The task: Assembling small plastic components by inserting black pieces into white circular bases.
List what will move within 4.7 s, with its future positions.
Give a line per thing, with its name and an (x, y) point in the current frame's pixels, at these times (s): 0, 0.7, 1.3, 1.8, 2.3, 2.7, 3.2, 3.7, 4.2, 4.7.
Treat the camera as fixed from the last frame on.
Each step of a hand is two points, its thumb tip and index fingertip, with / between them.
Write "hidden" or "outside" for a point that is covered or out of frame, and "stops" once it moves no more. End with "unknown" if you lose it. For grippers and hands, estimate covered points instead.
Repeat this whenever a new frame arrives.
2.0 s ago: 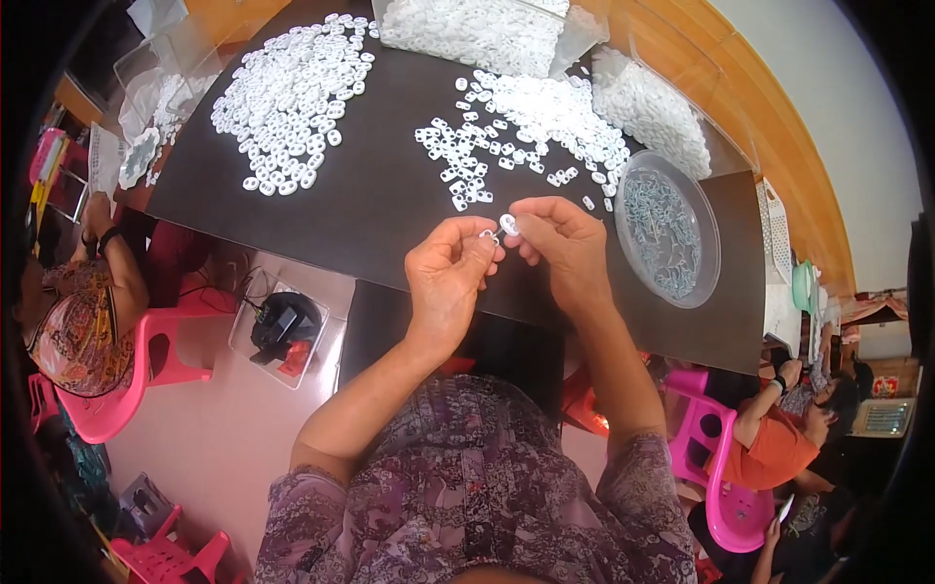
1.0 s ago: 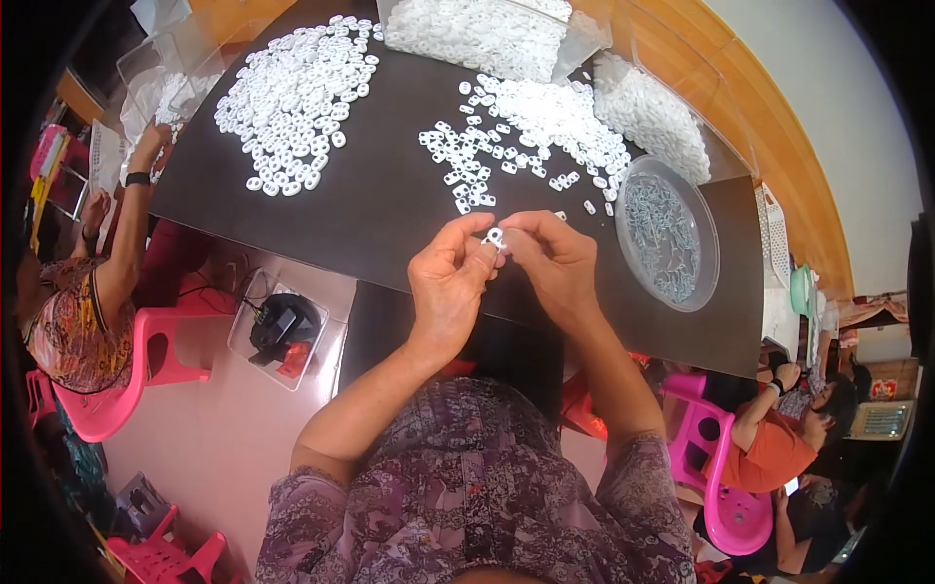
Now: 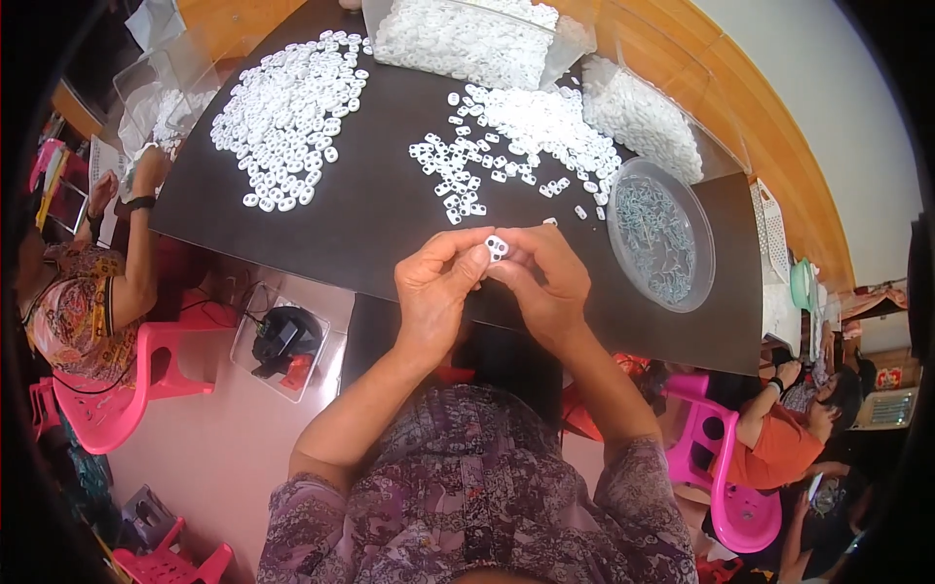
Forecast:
white oval plastic base: (495, 248) (486, 251) (481, 251) (503, 232) (639, 140) (681, 82) hidden hidden hidden hidden
left hand: (485, 250)/(489, 233) (473, 250)/(482, 231) (463, 247)/(474, 239) (485, 221)/(490, 228) (499, 236)/(499, 212) (507, 246)/(509, 229) (519, 251)/(524, 237) (522, 261)/(525, 250) (524, 265)/(528, 253) (531, 260)/(533, 249)
right hand: (499, 263)/(501, 239) (480, 267)/(493, 240) (479, 258)/(488, 240) (504, 232)/(513, 223) (642, 146)/(644, 140) (687, 81)/(690, 83) (639, 84)/(630, 72) (556, 91)/(555, 85) (549, 86)/(554, 80) (542, 106)/(546, 108)

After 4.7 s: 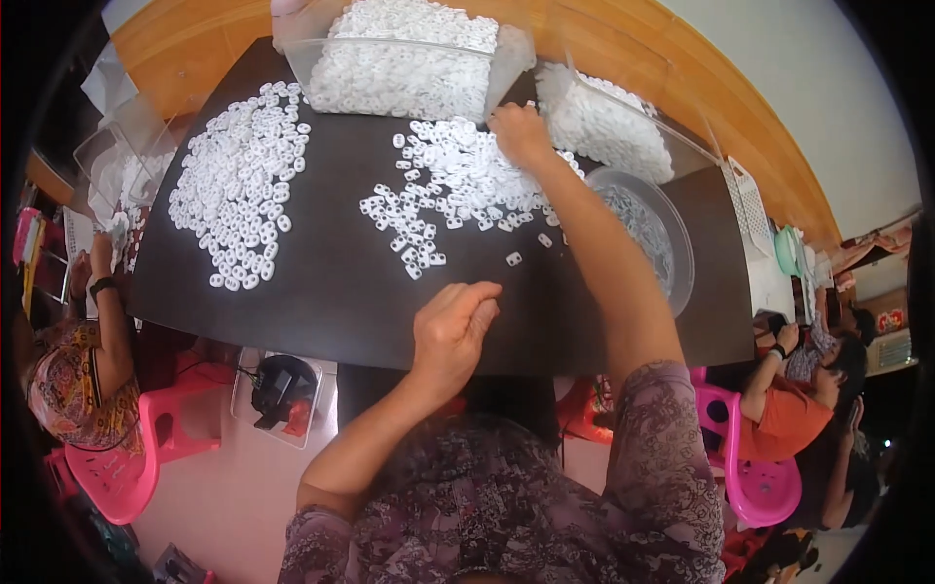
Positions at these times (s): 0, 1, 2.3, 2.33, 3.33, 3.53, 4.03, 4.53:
small white slotted plastic piece: hidden hidden (486, 319) (491, 320) hidden hidden hidden (478, 295)
left hand: (497, 304)/(498, 292) (501, 279)/(505, 270) (488, 324)/(493, 312) (490, 324)/(495, 312) (497, 321)/(493, 318) (496, 322)/(493, 317) (498, 305)/(499, 305) (480, 297)/(481, 292)
right hand: (494, 125)/(499, 126) (580, 221)/(575, 213) (501, 319)/(496, 318) (503, 320)/(498, 319) (605, 262)/(606, 265) (610, 256)/(611, 261) (601, 265)/(597, 260) (504, 295)/(504, 272)

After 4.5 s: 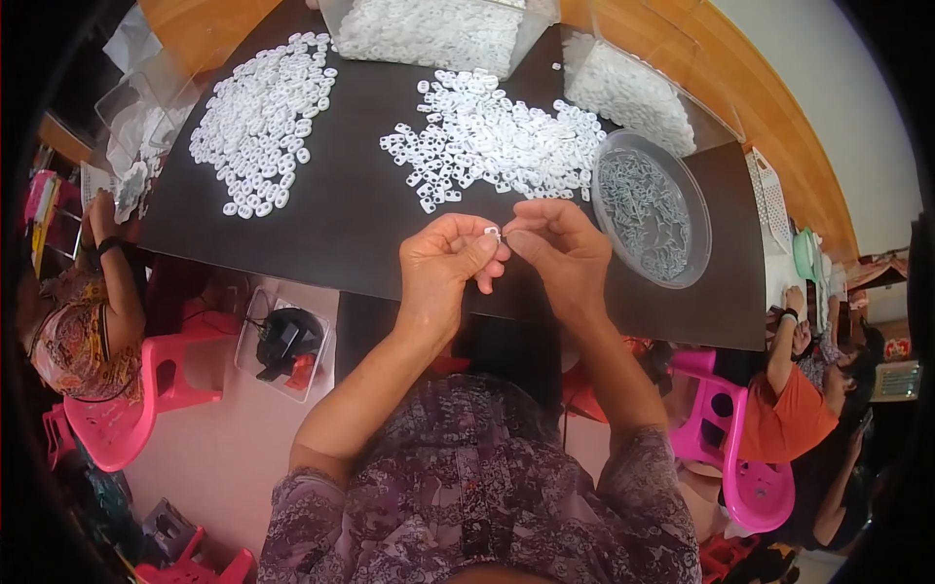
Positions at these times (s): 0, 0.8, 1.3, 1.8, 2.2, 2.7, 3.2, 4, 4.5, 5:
small white slotted plastic piece: (492, 232) (483, 237) (472, 238) (475, 248) (466, 234) (461, 230) (462, 230) (457, 230) stops
thin metal pin: (504, 237) (491, 238) (484, 238) (485, 247) (478, 236) (474, 232) (474, 233) (469, 231) stops
left hand: (494, 233)/(496, 230) (487, 242)/(489, 237) (474, 242)/(478, 237) (475, 251)/(474, 248) (466, 236)/(471, 231) (463, 231)/(466, 225) (461, 231)/(466, 227) (457, 233)/(461, 225) (447, 230)/(452, 227) (448, 230)/(453, 227)
right hand: (518, 235)/(521, 211) (501, 240)/(506, 219) (491, 241)/(490, 233) (488, 247)/(487, 246) (515, 216)/(510, 214) (532, 188)/(532, 180) (535, 169)/(535, 159) (518, 190)/(521, 188) (505, 219)/(506, 210) (495, 237)/(496, 224)

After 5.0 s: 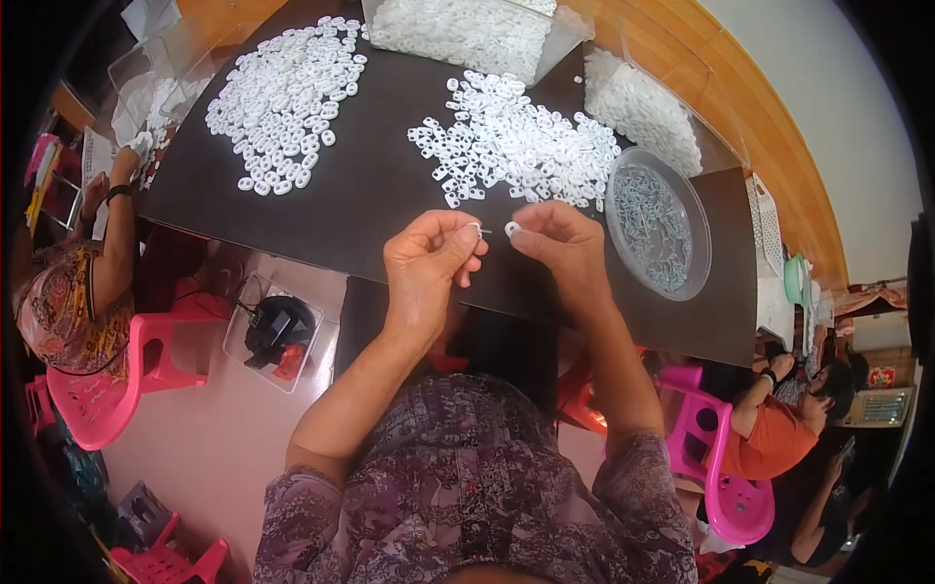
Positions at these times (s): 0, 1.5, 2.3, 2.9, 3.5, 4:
white oval plastic base: (513, 229) (500, 235) (488, 235) stops
right hand: (514, 237)/(517, 225) (507, 241)/(497, 219) (500, 241)/(490, 222) (501, 235)/(494, 226) (500, 240)/(496, 215) (494, 249)/(498, 223)

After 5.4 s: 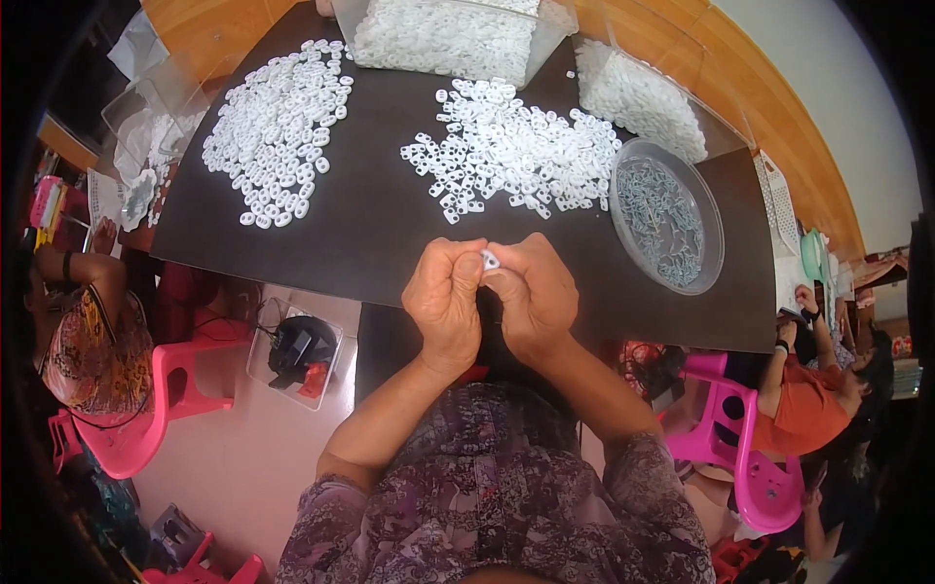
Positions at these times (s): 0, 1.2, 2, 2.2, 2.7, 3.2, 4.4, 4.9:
white oval plastic base: (489, 261) (580, 149) hidden hidden hidden hidden hidden hidden
small white slotted plastic piece: hidden hidden hidden hidden (515, 246) (516, 248) (499, 233) (495, 241)
left hand: (477, 250)/(479, 250) (504, 224)/(507, 214) (525, 218)/(527, 227) (525, 221)/(529, 227) (512, 233)/(514, 235) (513, 237)/(516, 239) (499, 231)/(504, 230) (494, 242)/(499, 241)
right hand: (489, 267)/(495, 252) (590, 154)/(588, 146) (537, 227)/(542, 230) (540, 239)/(543, 237) (627, 233)/(627, 222) (633, 216)/(635, 216) (525, 240)/(522, 227) (513, 249)/(510, 235)

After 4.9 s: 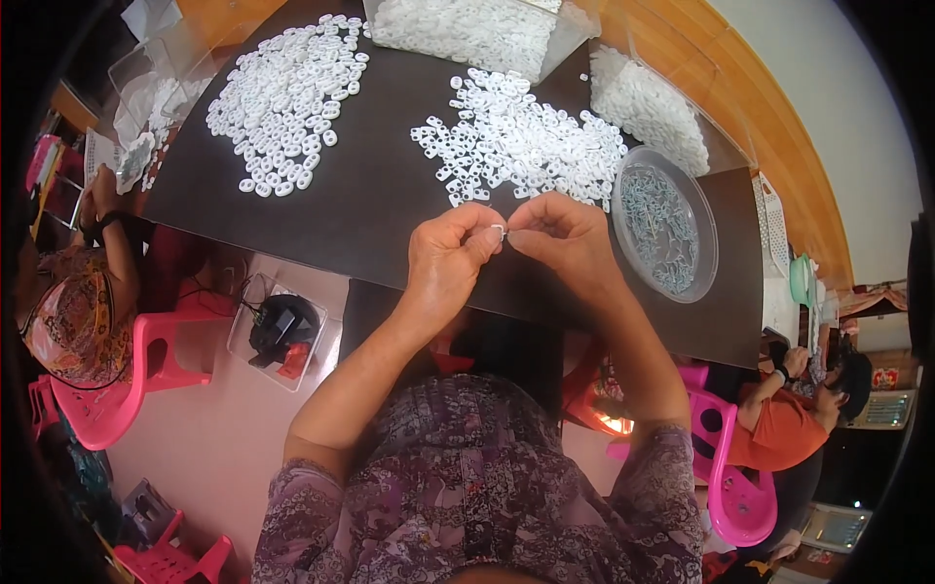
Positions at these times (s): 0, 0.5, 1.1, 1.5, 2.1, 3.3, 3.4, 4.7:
small white slotted plastic piece: (498, 231) (493, 231) (488, 238) (491, 229) (485, 221) (476, 220) (475, 218) (480, 233)
thin metal pin: (507, 234) (501, 237) (502, 233) (503, 230) (497, 221) (488, 218) (487, 216) (489, 230)
white oval plastic base: hidden hidden hidden hidden hidden (511, 173) (512, 175) (496, 220)
left hand: (497, 232)/(502, 231) (490, 235)/(497, 236) (485, 239)/(486, 237) (493, 225)/(497, 228) (486, 217)/(492, 218) (477, 217)/(483, 215) (477, 216)/(483, 212) (487, 235)/(489, 229)
right hand: (515, 240)/(514, 226) (511, 239)/(509, 225) (500, 241)/(501, 228) (544, 184)/(542, 177) (534, 161)/(535, 161) (520, 171)/(527, 165) (519, 179)/(520, 170) (510, 228)/(504, 211)

